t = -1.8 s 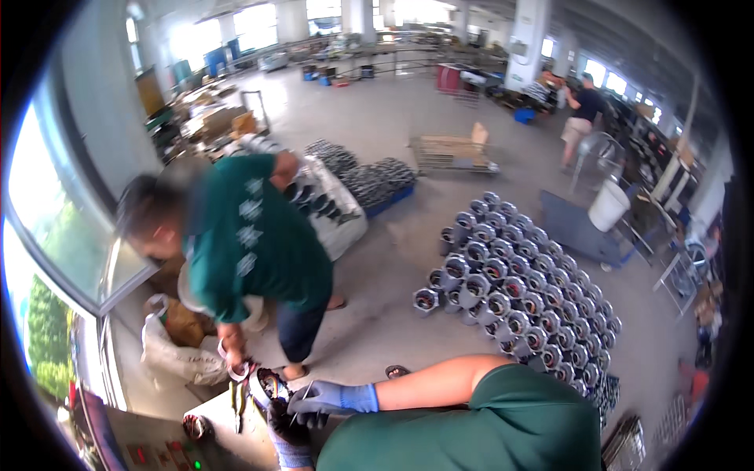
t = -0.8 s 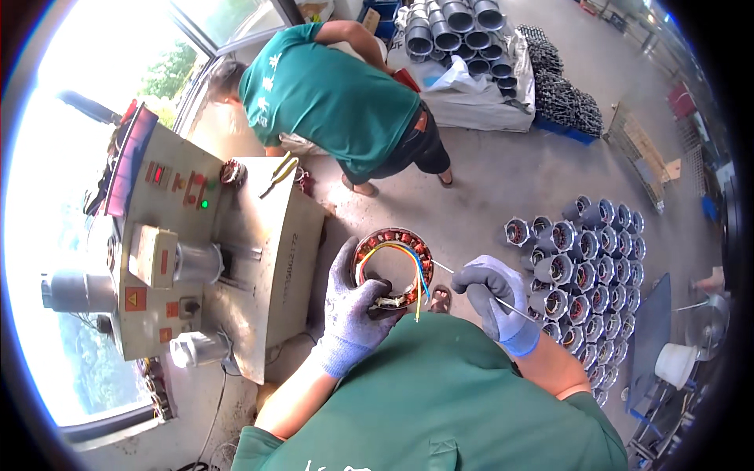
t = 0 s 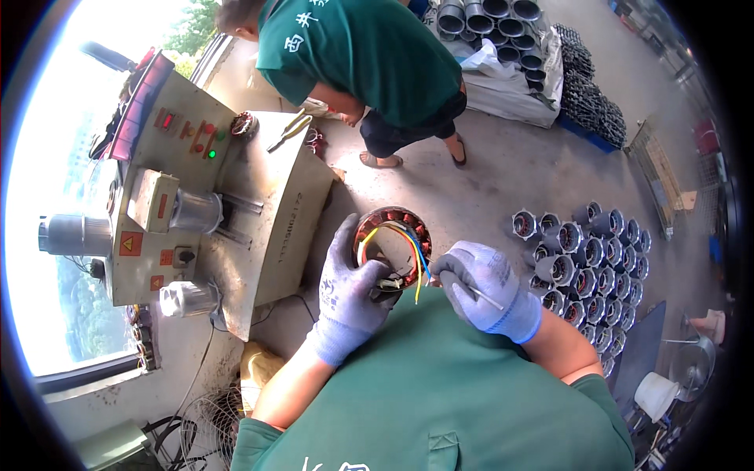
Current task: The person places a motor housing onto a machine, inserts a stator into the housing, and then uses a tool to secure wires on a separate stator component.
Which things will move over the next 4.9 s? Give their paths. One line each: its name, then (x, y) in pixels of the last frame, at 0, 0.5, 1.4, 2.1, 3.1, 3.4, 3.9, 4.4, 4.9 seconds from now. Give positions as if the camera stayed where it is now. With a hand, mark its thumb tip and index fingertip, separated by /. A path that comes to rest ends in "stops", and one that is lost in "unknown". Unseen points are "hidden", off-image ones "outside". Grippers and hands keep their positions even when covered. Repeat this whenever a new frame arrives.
copper-wound stator with colored wires: (392, 247) (378, 242) (385, 233) (378, 227) (384, 229) (382, 226) (390, 228) (388, 231) (395, 225)
thin metal rod tool: (467, 286) (477, 254) (457, 250) (461, 243) (455, 273) (482, 258) (462, 256) (444, 263) (488, 247)
left hand: (399, 284)/(386, 271) (387, 273)/(374, 260) (386, 267)/(381, 247) (381, 255)/(371, 241) (389, 261)/(374, 246) (392, 255)/(377, 241) (397, 259)/(383, 247) (399, 262)/(383, 245) (403, 256)/(389, 240)
right hand: (448, 275)/(444, 271) (469, 253)/(467, 243) (438, 248)/(434, 243) (442, 243)/(438, 239) (444, 267)/(431, 254) (466, 256)/(455, 247) (446, 252)/(438, 243) (437, 262)/(425, 247) (468, 249)/(463, 238)

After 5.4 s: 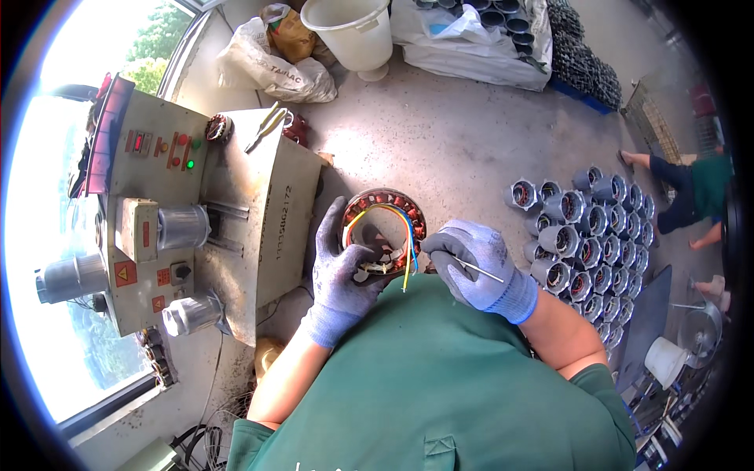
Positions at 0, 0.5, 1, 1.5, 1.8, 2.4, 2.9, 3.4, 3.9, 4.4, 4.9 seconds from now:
thin metal rod tool: (459, 260) (452, 268) (475, 263) (465, 262) (448, 256) (457, 261) (470, 254) (450, 264) (482, 242) (464, 239) (478, 233)
right hand: (440, 255)/(431, 249) (439, 267)/(429, 252) (471, 263)/(457, 253) (451, 260)/(444, 254) (441, 256)/(437, 244) (444, 257)/(441, 249) (460, 249)/(452, 248) (441, 259)/(432, 253) (472, 242)/(457, 243) (448, 240)/(437, 237) (467, 232)/(456, 235)

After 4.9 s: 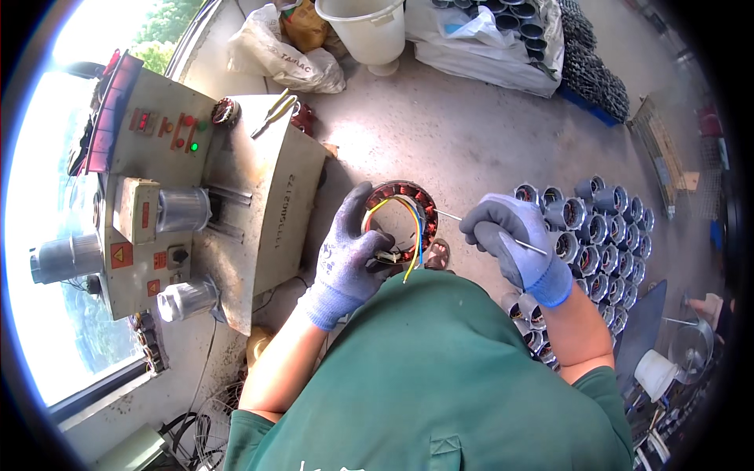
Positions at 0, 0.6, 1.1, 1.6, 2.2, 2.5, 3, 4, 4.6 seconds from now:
copper-wound stator with colored wires: (398, 221) (408, 236) (394, 229) (404, 232) (391, 228) (397, 230) (403, 226) (421, 229) (421, 229)
thin metal rod tool: (490, 231) (458, 234) (483, 231) (479, 238) (485, 262) (477, 267) (487, 279) (474, 212) (491, 212)
left hand: (402, 262)/(387, 243) (402, 269)/(396, 252) (396, 262)/(385, 249) (400, 266)/(396, 253) (401, 261)/(381, 247) (406, 265)/(385, 255) (397, 260)/(391, 249) (416, 235)/(397, 193) (417, 244)/(394, 213)
right hand: (480, 230)/(467, 232) (452, 236)/(447, 225) (472, 230)/(463, 227) (469, 235)/(461, 231) (476, 262)/(465, 262) (467, 267)/(458, 261) (478, 279)/(470, 272) (448, 221)/(442, 207) (463, 219)/(470, 211)

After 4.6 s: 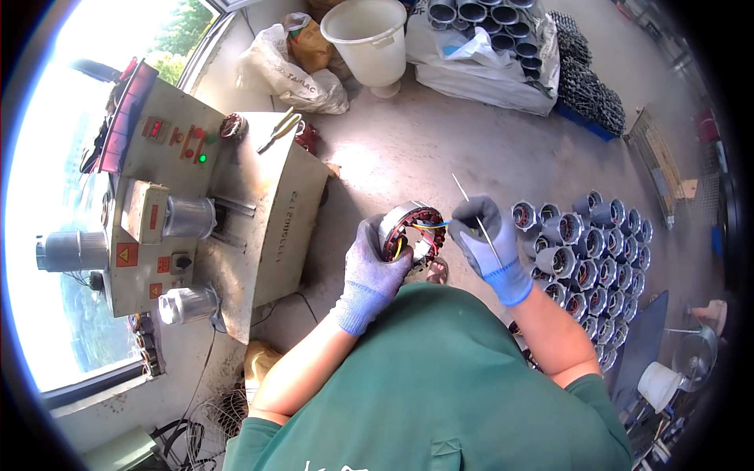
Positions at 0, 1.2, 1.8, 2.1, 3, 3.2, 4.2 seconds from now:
copper-wound stator with colored wires: (411, 235) (405, 233) (411, 231) (413, 227) (411, 225) (402, 224) (427, 241)
thin metal rod tool: (477, 219) (482, 265) (474, 264) (485, 291) (474, 284) (511, 276) (499, 236)
left hand: (407, 250)/(387, 221) (399, 245)/(384, 217) (404, 243)/(389, 215) (399, 237)/(386, 210) (400, 233)/(392, 214) (396, 235)/(379, 211) (415, 253)/(382, 194)
right hand: (451, 226)/(457, 218) (467, 261)/(461, 254) (463, 262)/(455, 253) (476, 286)/(468, 273) (464, 290)/(449, 280) (502, 284)/(489, 275) (488, 239)/(472, 233)

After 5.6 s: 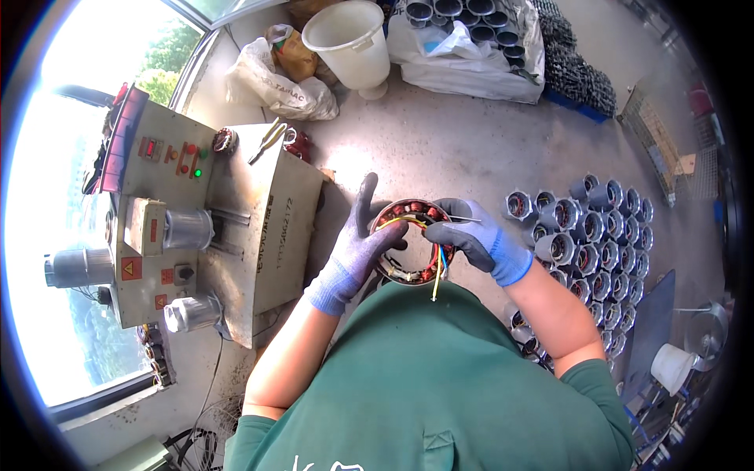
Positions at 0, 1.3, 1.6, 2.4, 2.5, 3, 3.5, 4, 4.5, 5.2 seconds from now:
copper-wound stator with colored wires: (411, 241) (376, 223) (386, 222) (375, 222) (375, 221) (379, 219) (380, 221) (382, 226) (379, 228) (400, 223)
thin metal rod tool: (458, 218) (459, 260) (440, 260) (458, 239) (460, 238) (476, 232) (484, 250) (477, 258) (476, 242) (459, 250)
left hand: (395, 230)/(372, 179) (360, 241)/(377, 235) (375, 246)/(387, 236) (356, 235)/(375, 235) (356, 236)/(376, 235) (366, 236)/(379, 231) (385, 249)/(387, 244) (376, 246)/(386, 243) (364, 245)/(379, 241) (388, 245)/(395, 233)
right hand: (428, 231)/(421, 220) (452, 263)/(439, 257) (432, 257)/(422, 248) (448, 239)/(435, 235) (450, 239)/(437, 235) (474, 232)/(459, 231) (489, 248)/(469, 249) (472, 259)/(460, 253) (475, 243)/(461, 239) (448, 244)/(437, 239)

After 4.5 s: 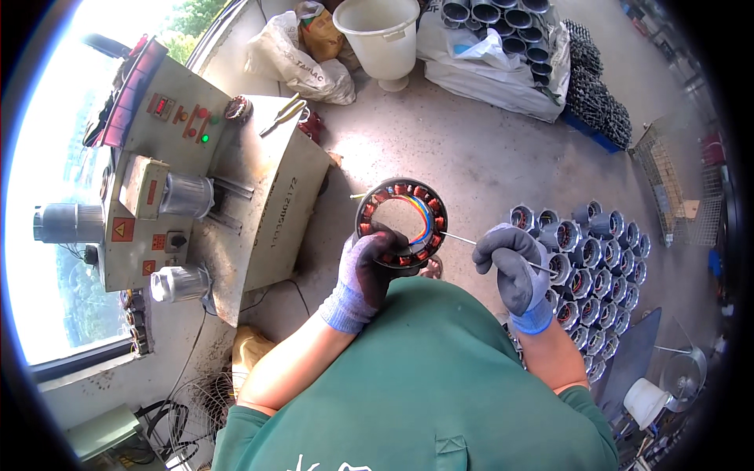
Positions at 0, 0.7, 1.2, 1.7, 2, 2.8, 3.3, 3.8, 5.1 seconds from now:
copper-wound stator with colored wires: (401, 223) (422, 221) (405, 218) (413, 223) (410, 221) (397, 228) (408, 237) (403, 239) (410, 241)
thin metal rod tool: (498, 252) (479, 257) (498, 264) (483, 275) (497, 282) (516, 264) (491, 243) (509, 180) (482, 224)
left hand: (383, 239)/(397, 236) (408, 242)/(415, 230) (385, 230)/(404, 236) (400, 243)/(406, 228) (396, 240)/(402, 205) (372, 243)/(397, 208) (392, 256)/(396, 222) (387, 239)/(392, 223) (397, 247)/(383, 198)
right hand: (498, 253)/(484, 247) (469, 250)/(459, 243) (491, 266)/(485, 257) (472, 268)/(464, 260) (483, 285)/(474, 281) (514, 267)/(500, 256) (474, 244)/(462, 237) (483, 188)/(469, 180) (461, 226)/(462, 219)

